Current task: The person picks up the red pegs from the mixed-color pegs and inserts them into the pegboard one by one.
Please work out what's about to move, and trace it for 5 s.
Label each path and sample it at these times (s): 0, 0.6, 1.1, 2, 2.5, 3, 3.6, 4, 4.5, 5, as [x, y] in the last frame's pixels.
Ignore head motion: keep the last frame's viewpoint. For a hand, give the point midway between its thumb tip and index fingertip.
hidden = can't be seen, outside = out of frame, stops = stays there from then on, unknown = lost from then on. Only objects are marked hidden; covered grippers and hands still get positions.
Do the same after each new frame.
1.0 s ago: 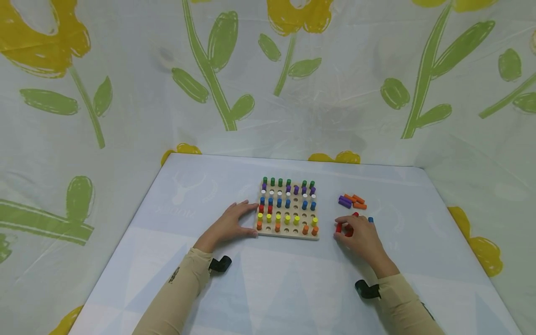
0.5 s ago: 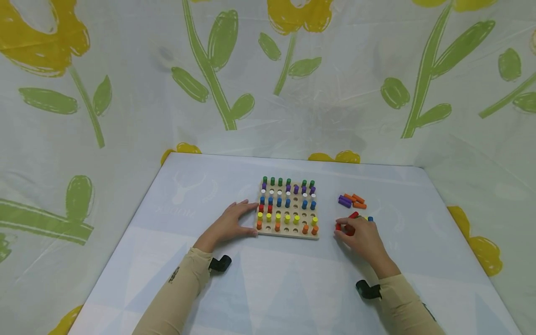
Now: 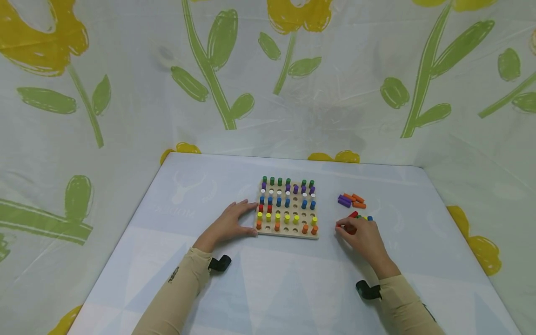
red peg: [339, 226] [339, 226] [339, 227] [338, 226] [336, 224] [335, 223] [333, 219] [331, 216] [328, 214] [324, 214]
right hand: [336, 229] [338, 226] [338, 225] [339, 223] [337, 221] [336, 219] [334, 216] [330, 214] [327, 212] [323, 211]

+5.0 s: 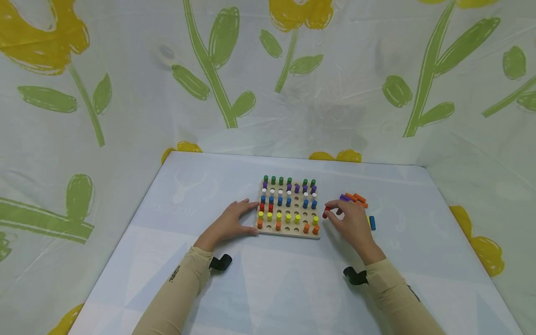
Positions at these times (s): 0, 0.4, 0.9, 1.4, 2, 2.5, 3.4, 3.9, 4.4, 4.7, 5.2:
red peg: [326, 213] [322, 212] [320, 211] [316, 210] [312, 209] [309, 209] [304, 208] [302, 208] [298, 208] stops
right hand: [325, 211] [322, 209] [319, 208] [315, 207] [310, 206] [307, 206] [301, 206] [298, 207] [296, 207] [294, 207] [292, 207]

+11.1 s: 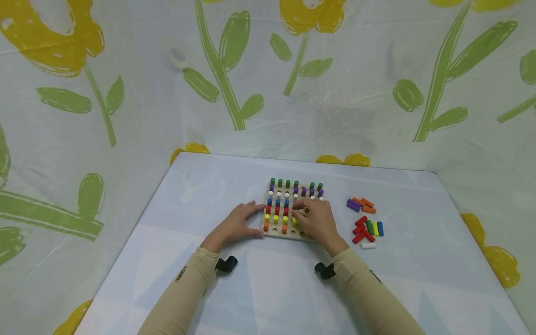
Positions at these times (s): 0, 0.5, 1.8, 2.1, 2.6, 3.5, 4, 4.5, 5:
right hand: [291, 211] [295, 211] [307, 212] [311, 212] [316, 211] [324, 212] [327, 212] [329, 213] [333, 214]

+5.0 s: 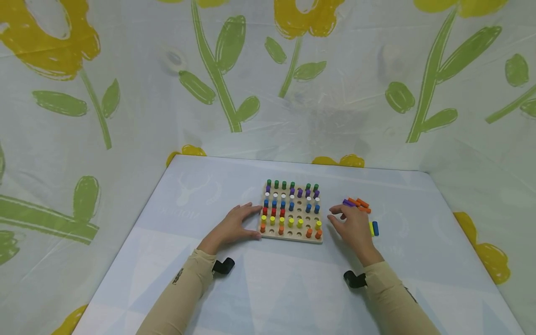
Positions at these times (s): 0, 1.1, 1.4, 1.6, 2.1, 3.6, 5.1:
right hand: [329, 215] [338, 217] [339, 218] [340, 219] [344, 220] [354, 220] [343, 223]

